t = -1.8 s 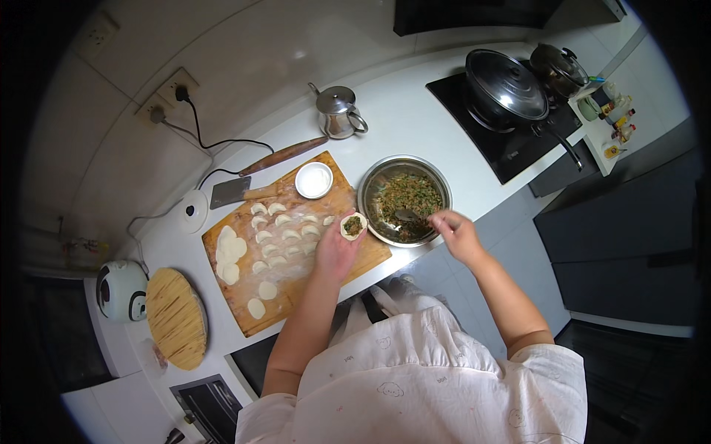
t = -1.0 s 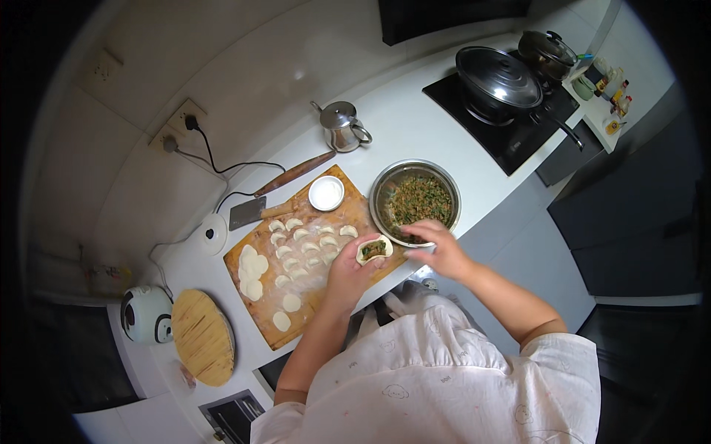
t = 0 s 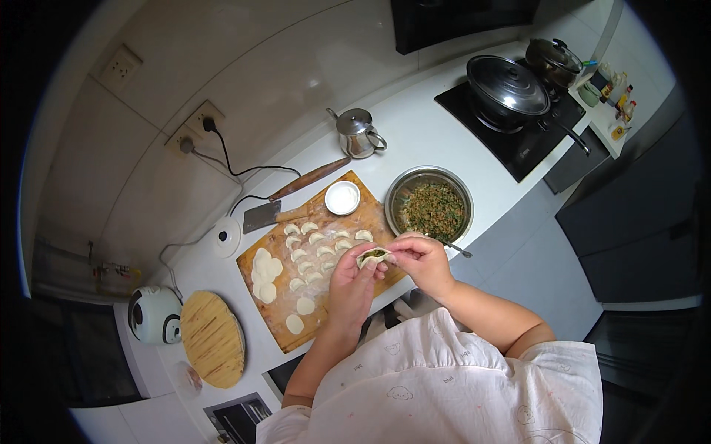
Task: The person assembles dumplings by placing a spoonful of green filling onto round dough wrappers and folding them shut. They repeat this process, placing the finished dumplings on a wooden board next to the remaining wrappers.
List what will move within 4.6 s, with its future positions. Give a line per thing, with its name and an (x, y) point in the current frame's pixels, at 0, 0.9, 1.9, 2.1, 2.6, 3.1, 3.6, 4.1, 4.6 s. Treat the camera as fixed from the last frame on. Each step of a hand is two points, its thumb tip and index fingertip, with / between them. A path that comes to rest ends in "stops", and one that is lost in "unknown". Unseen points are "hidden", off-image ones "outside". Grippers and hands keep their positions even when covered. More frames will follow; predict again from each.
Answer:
dumpling wrapper with green filling: (373, 258) (369, 260) (373, 269) (373, 271) (374, 272) (376, 273) (373, 265) (379, 267) (382, 271)
left hand: (372, 260)/(371, 243) (370, 260)/(369, 248) (375, 274)/(374, 248) (372, 273)/(373, 249) (383, 281)/(370, 243) (382, 278)/(369, 241) (385, 271)/(381, 248) (387, 272)/(386, 249) (384, 269)/(388, 253)
right hand: (390, 257)/(387, 248) (384, 262)/(382, 250) (387, 271)/(379, 262) (387, 273)/(381, 264) (390, 270)/(384, 259) (386, 276)/(378, 263) (384, 269)/(375, 254) (384, 265)/(377, 252) (378, 262)/(372, 251)

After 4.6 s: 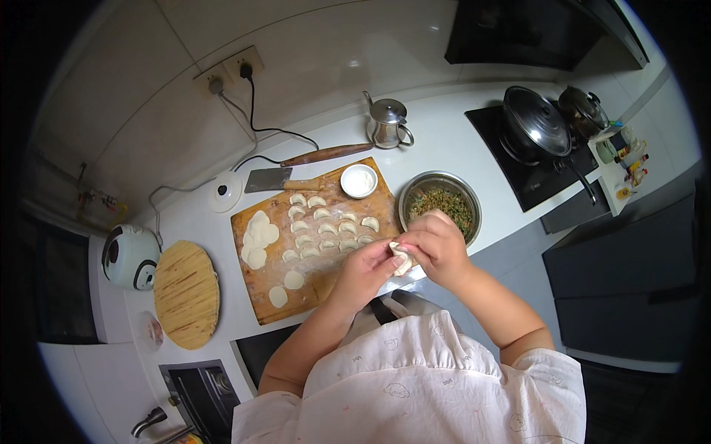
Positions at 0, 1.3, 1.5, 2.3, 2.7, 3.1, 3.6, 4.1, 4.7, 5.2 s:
dumpling wrapper with green filling: (401, 259) (368, 230) (358, 236) (319, 273) (310, 264) (337, 204) (330, 206) stops
left hand: (402, 258)/(408, 244) (357, 235)/(362, 216) (356, 246)/(358, 229) (311, 272)/(320, 263) (300, 267)/(309, 257) (284, 274)/(287, 266) (266, 280)/(271, 273) (253, 294)/(256, 287) (245, 300)/(247, 294) (245, 302)/(247, 296)
right hand: (401, 249)/(399, 237) (372, 236)/(369, 214) (366, 243)/(357, 231) (324, 277)/(315, 261) (315, 268)/(309, 258) (342, 208)/(343, 201) (333, 210)/(332, 203) (271, 223)/(268, 221) (261, 217)/(262, 214) (260, 219)/(261, 216)

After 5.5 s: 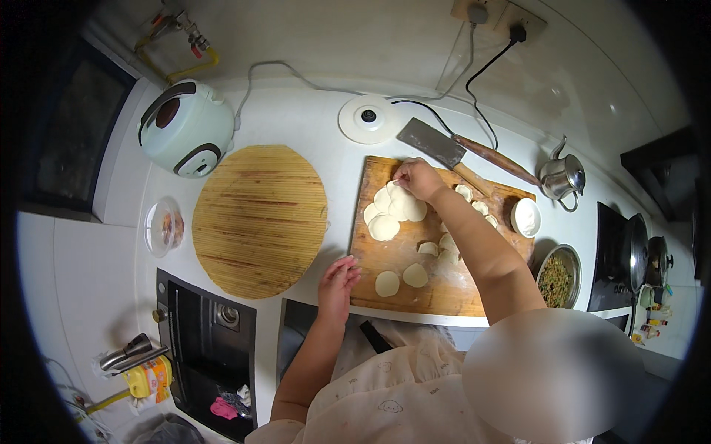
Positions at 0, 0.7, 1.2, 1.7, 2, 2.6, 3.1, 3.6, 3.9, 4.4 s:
metal spoon: (553, 324) (553, 324) (553, 324) (553, 324) (562, 312) (567, 301) (572, 327) (577, 330) (572, 318) (580, 326)
round dumpling wrapper: (396, 186) (397, 243) (464, 257) (512, 291) (512, 296) (505, 306) (503, 312) (501, 312) (506, 311) (509, 308)
left hand: (344, 265)/(349, 258) (376, 242)/(398, 237) (454, 244)/(463, 237) (512, 276)/(515, 274) (512, 288)/(514, 280) (504, 301)/(505, 290) (502, 304)/(505, 295) (498, 306)/(501, 296) (504, 304)/(506, 294) (507, 301)/(510, 293)
right hand: (400, 183)/(398, 177) (409, 244)/(406, 235) (549, 284)/(552, 277) (543, 332)/(553, 323) (556, 321)/(561, 317) (552, 300)/(554, 293) (556, 328)/(555, 323) (562, 330)/(561, 327) (557, 316)/(556, 312) (565, 327)/(564, 325)

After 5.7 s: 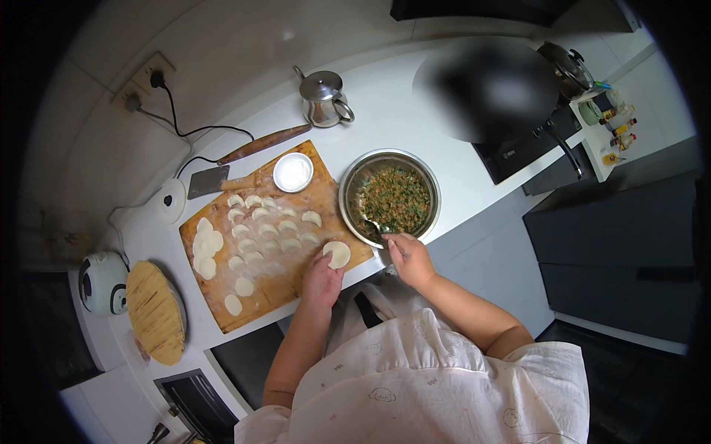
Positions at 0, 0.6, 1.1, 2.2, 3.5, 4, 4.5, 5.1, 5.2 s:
metal spoon: (381, 232) (390, 211) (424, 207) (438, 223) (422, 213) stops
round dumpling wrapper: (336, 254) (321, 250) (366, 206) (376, 205) (377, 213) (375, 213) (374, 215) (370, 220) (369, 221)
left hand: (329, 252)/(333, 240) (312, 246)/(319, 235) (352, 196)/(365, 192) (350, 194)/(377, 189) (356, 200)/(380, 195) (353, 201)/(376, 195) (352, 203)/(376, 198) (351, 207)/(374, 203) (350, 208)/(372, 204)
right hand: (392, 243)/(388, 237) (401, 210)/(390, 205) (438, 210)/(425, 202) (454, 230)/(444, 225) (440, 203)/(431, 207) (446, 195)/(437, 200) (443, 197)/(436, 202) (431, 202)/(427, 207) (432, 201)/(428, 206)

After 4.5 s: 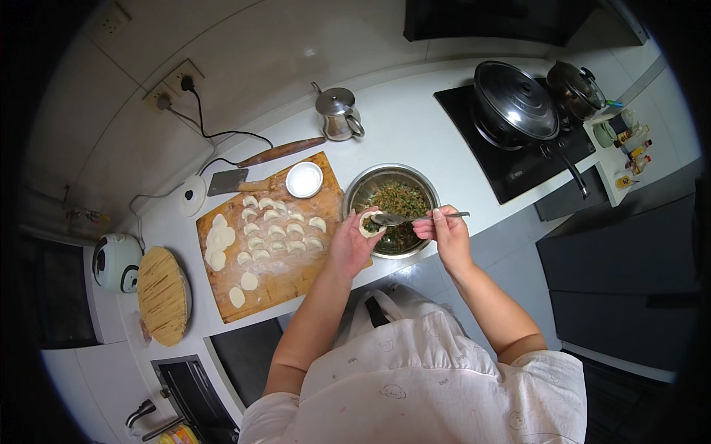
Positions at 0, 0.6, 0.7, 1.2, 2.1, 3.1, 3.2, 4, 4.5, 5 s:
metal spoon: (414, 219) (410, 222) (413, 218) (403, 236) stops
round dumpling wrapper: (371, 224) (368, 229) (367, 229) (344, 227) (329, 240) (320, 245) (320, 245) (314, 252) (310, 259) (309, 262)
left hand: (352, 211)/(374, 208) (351, 215)/(373, 213) (350, 216)/(372, 214) (344, 231)/(347, 213) (331, 248)/(334, 224) (316, 250)/(322, 233) (316, 250)/(322, 233) (317, 257)/(322, 231) (312, 268)/(312, 235) (303, 264)/(311, 235)
right hand: (437, 210)/(430, 214) (424, 214)/(420, 219) (424, 213)/(420, 217) (416, 244)/(409, 241) (361, 257)/(357, 234) (338, 245)/(334, 241) (338, 245)/(334, 241) (334, 250)/(330, 240) (326, 265)/(318, 248) (322, 267)/(317, 253)

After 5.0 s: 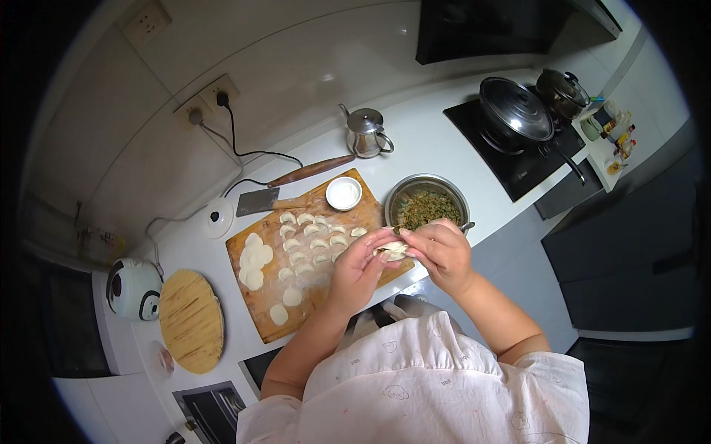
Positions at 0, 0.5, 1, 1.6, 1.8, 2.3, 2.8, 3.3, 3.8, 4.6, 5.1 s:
round dumpling wrapper: (392, 251) (391, 258) (389, 258) (395, 258) (399, 259) (397, 254) (395, 259) (376, 235) (362, 237) (334, 283) (295, 252)
left hand: (384, 255)/(388, 229) (395, 267)/(389, 229) (394, 265)/(388, 226) (395, 264)/(395, 241) (402, 266)/(402, 243) (397, 260)/(401, 241) (396, 255)/(402, 245) (376, 237)/(377, 213) (357, 246)/(355, 226) (328, 283)/(332, 273) (278, 298)/(278, 290)
right hand: (407, 252)/(406, 238) (404, 257)/(402, 244) (399, 256)/(400, 247) (401, 260)/(397, 244) (400, 256)/(400, 244) (398, 248)/(392, 238) (392, 245)/(387, 233) (388, 237)/(389, 201) (366, 238)/(358, 224) (337, 289)/(331, 276) (298, 255)/(293, 247)

